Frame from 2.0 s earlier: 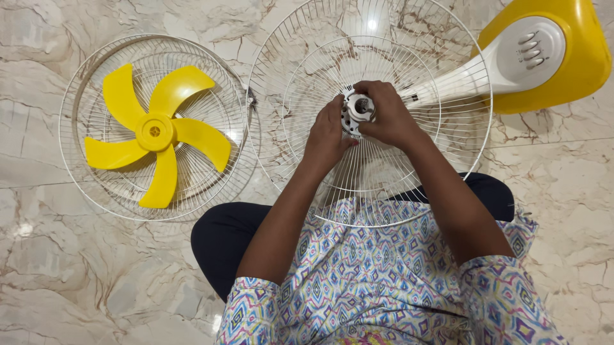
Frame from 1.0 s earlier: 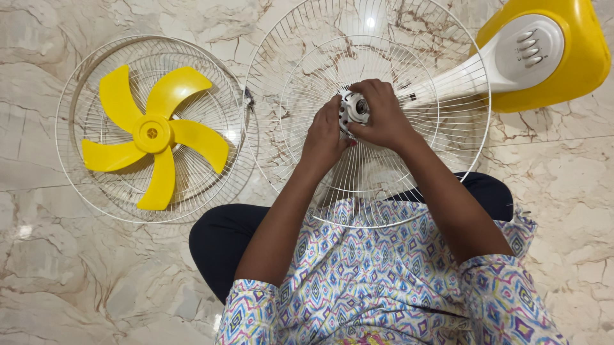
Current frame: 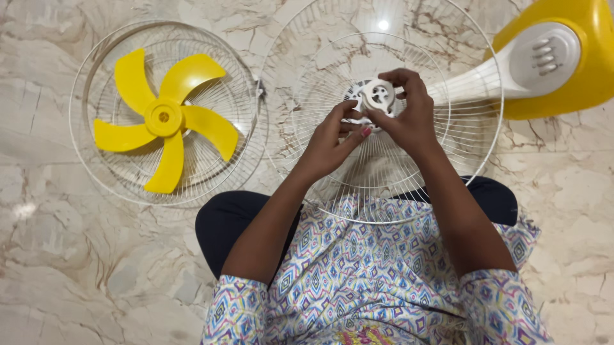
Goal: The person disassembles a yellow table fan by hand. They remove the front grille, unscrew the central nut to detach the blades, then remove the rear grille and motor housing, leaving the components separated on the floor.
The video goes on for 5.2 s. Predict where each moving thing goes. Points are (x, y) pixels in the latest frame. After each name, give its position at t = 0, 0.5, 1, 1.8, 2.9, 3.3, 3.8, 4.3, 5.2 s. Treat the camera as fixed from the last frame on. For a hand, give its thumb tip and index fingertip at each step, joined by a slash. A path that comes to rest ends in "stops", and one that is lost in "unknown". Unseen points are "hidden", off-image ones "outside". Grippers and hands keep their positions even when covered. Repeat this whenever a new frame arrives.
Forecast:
white plastic lock nut: (378, 95) (271, 124) (205, 143) (186, 142) stops
white wire rear fan grille: (373, 106) (373, 106) (382, 94) (366, 91) (164, 63) (158, 85) (160, 109) (161, 89) (161, 89)
white fan motor and stand with yellow base: (480, 82) (480, 82) (480, 82) (480, 82) (480, 82) (480, 82) (480, 82) (480, 82) (460, 71)
left hand: (368, 131)/(354, 103) (292, 87)/(281, 72) (201, 132)/(191, 136) (264, 106)/(264, 106) (152, 148)/(145, 147) (150, 167)/(152, 165) (153, 163)/(161, 165) (255, 111)/(258, 103) (346, 130)/(318, 92)
right hand: (370, 111)/(389, 78) (395, 137)/(417, 100) (495, 102)/(519, 94) (490, 95)/(472, 82) (418, 119)/(430, 100) (412, 119)/(422, 101) (401, 110)/(398, 105) (395, 105)/(387, 110) (361, 120)/(375, 119)

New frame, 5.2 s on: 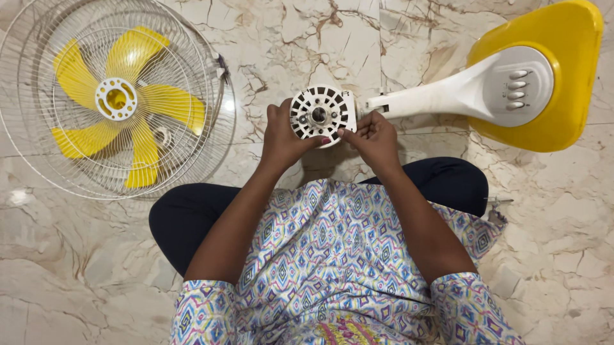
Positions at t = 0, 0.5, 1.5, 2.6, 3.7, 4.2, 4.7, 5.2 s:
white fan motor and stand with yellow base: (451, 95) (448, 91) (439, 90) (433, 112) (431, 114) (436, 111) (447, 111) (446, 111)
left hand: (326, 144)/(293, 101) (326, 144)/(293, 106) (316, 139)/(300, 107) (302, 135)/(298, 121) (294, 131)/(297, 123) (299, 135)/(293, 119) (325, 151)/(300, 126) (325, 154)/(297, 127)
right hand: (342, 132)/(358, 129) (357, 124)/(369, 120) (335, 123)/(351, 106) (334, 133)/(322, 118) (319, 132)/(314, 128) (329, 141)/(331, 115) (358, 136)/(356, 107) (360, 135)/(357, 108)

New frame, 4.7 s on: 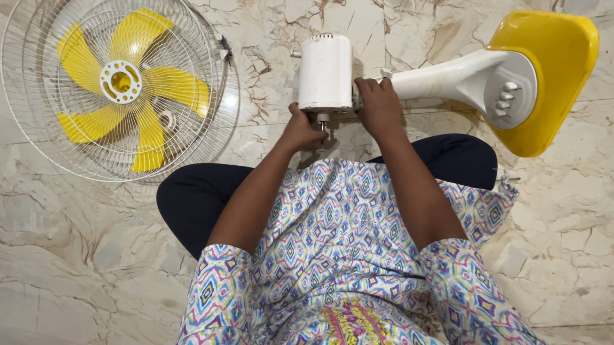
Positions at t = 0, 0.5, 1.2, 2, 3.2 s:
white fan motor and stand with yellow base: (448, 79) (447, 79) (486, 67) (483, 60) (481, 74)
left hand: (327, 130)/(301, 105) (326, 132)/(298, 106) (350, 127)/(321, 81) (356, 126)/(323, 70) (358, 130)/(328, 71)
right hand: (359, 112)/(357, 80) (361, 110)/(357, 81) (384, 105)/(386, 74) (394, 98)/(404, 81) (373, 114)/(392, 111)

